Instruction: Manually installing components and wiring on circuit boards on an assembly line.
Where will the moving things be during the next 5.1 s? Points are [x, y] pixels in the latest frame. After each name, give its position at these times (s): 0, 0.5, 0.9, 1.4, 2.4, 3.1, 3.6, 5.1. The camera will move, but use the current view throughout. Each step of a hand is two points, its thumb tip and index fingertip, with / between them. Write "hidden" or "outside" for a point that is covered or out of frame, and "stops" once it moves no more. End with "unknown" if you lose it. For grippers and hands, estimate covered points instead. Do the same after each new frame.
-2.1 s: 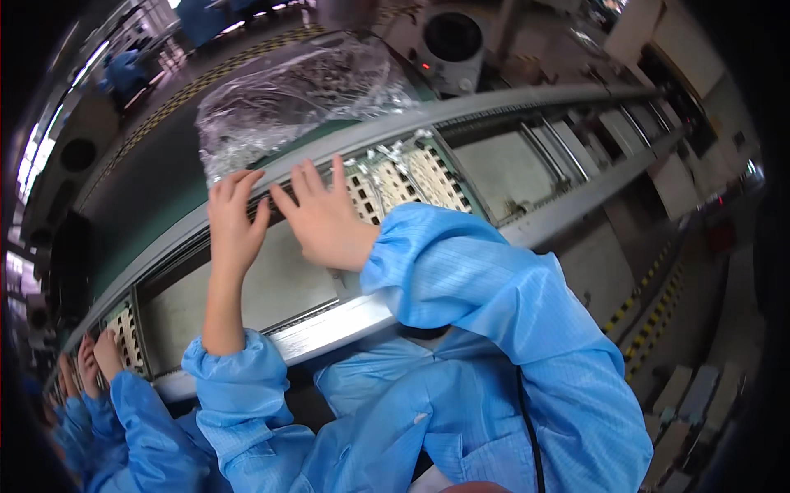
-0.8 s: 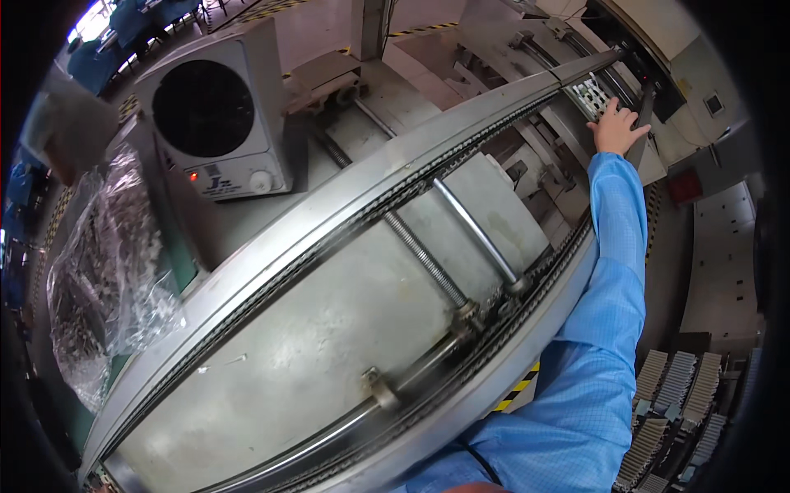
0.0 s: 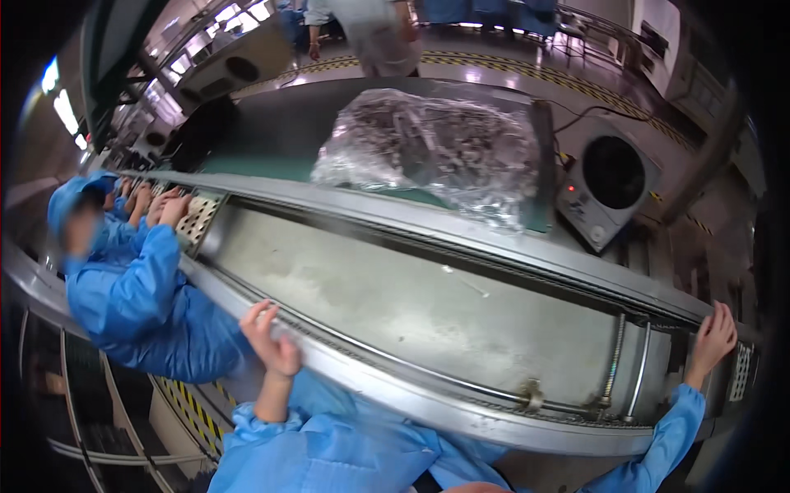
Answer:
short wire with white connectors: [467, 282] [467, 282] [467, 282] hidden hidden hidden hidden [471, 234]
left hand: [287, 335]/[271, 306] [278, 326]/[260, 290] [290, 330]/[263, 294] [354, 349]/[319, 321] [379, 308]/[358, 305] [368, 318]/[356, 325] [298, 283]/[280, 305] [440, 142]/[449, 137]
right hand: [714, 317]/[720, 301] [711, 289]/[714, 283] unknown

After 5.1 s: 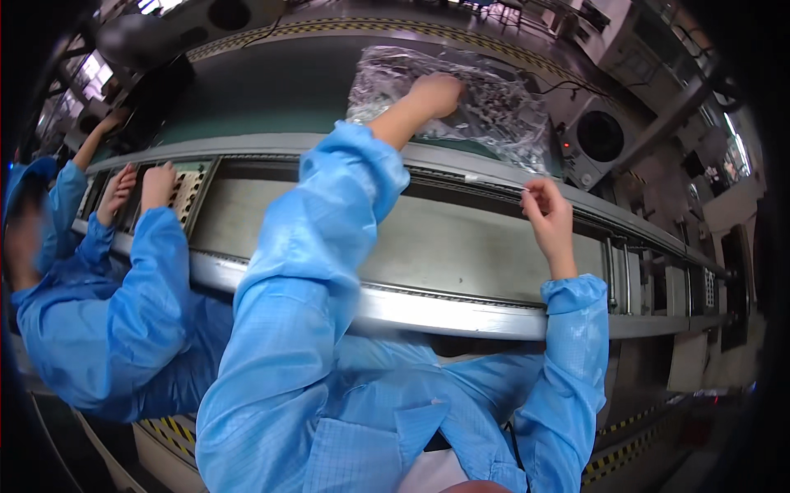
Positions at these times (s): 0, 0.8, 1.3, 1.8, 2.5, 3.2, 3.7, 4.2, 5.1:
clear plastic bag of wires: [451, 105] [454, 111] [473, 110] [452, 105] [438, 111] [436, 108] [437, 101] [425, 75] [441, 74]
short wire with white connectors: [499, 184] [502, 189] [496, 190] [491, 195] [494, 197] [492, 200] [489, 175] [467, 118] hidden
left hand: [453, 100]/[457, 97] [404, 87]/[381, 72] [422, 129]/[404, 126] [404, 91]/[372, 84] [389, 111]/[351, 72] [378, 110]/[357, 78] [375, 77]/[354, 60] [367, 68]/[341, 52] [423, 61]/[437, 29]
right hand: [523, 192]/[523, 188] [526, 188]/[526, 184] [521, 190]/[522, 186] [515, 195]/[516, 188] [514, 196]/[516, 191] [516, 201]/[519, 194] [518, 175]/[520, 172] [487, 110]/[488, 106] [535, 91]/[530, 88]

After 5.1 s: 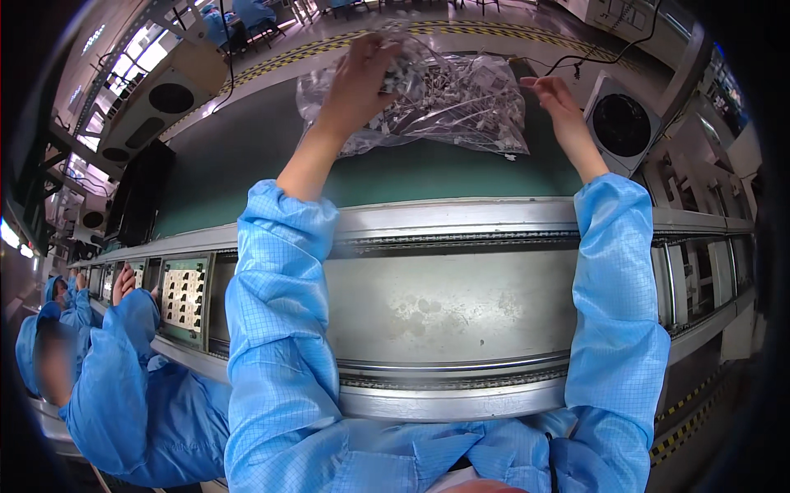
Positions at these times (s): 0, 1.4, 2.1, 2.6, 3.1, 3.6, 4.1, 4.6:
short wire with white connectors: hidden [439, 129] [463, 119] [518, 167] [510, 185] [514, 182] [515, 188] [502, 203]
left hand: [392, 87]/[394, 43] [398, 150]/[381, 108] [447, 142]/[433, 98] [427, 172]/[417, 160] [370, 118]/[366, 115] [461, 149]/[454, 136] [407, 145]/[403, 134] [486, 152]/[482, 143]
right hand: [536, 88]/[529, 85] [458, 119]/[453, 118] [489, 132]/[485, 131] [559, 171]/[551, 172] [547, 183]/[543, 183] [549, 181]/[546, 183] [549, 183]/[545, 184] [539, 194]/[538, 193]

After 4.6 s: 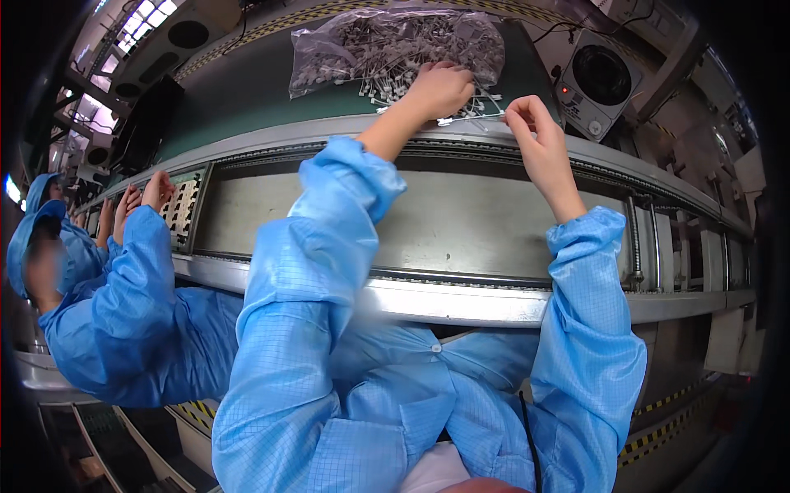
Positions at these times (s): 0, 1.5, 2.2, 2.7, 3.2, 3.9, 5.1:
green carrier with circuit board panel: [180, 210] [180, 210] [250, 204] [257, 204] stops
short wire with white connectors: [473, 118] [492, 97] [408, 112] [233, 99] [240, 149] stops
left hand: [468, 85]/[466, 81] [396, 62]/[398, 63] [207, 194]/[210, 196] [179, 157]/[183, 152] [193, 154]/[186, 154] [222, 153]/[217, 149] [225, 180]/[227, 177]
right hand: [509, 112]/[510, 114] [525, 92]/[522, 90] [436, 96]/[435, 91] [239, 100]/[248, 92] [257, 170]/[259, 167] [290, 99]/[288, 89] [298, 72]/[298, 64]

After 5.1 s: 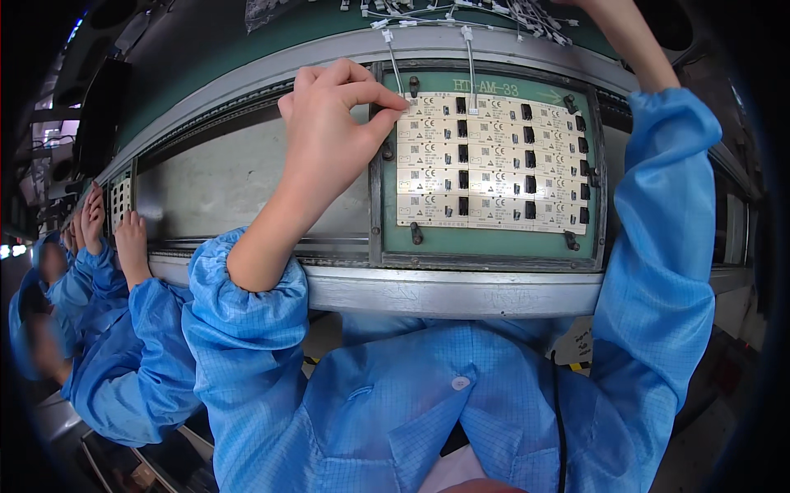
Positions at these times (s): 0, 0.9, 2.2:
short wire with white connectors: [395, 68] [407, 80] [407, 80]
left hand: [389, 113]/[395, 107] [441, 5]/outside [490, 23]/[495, 15]

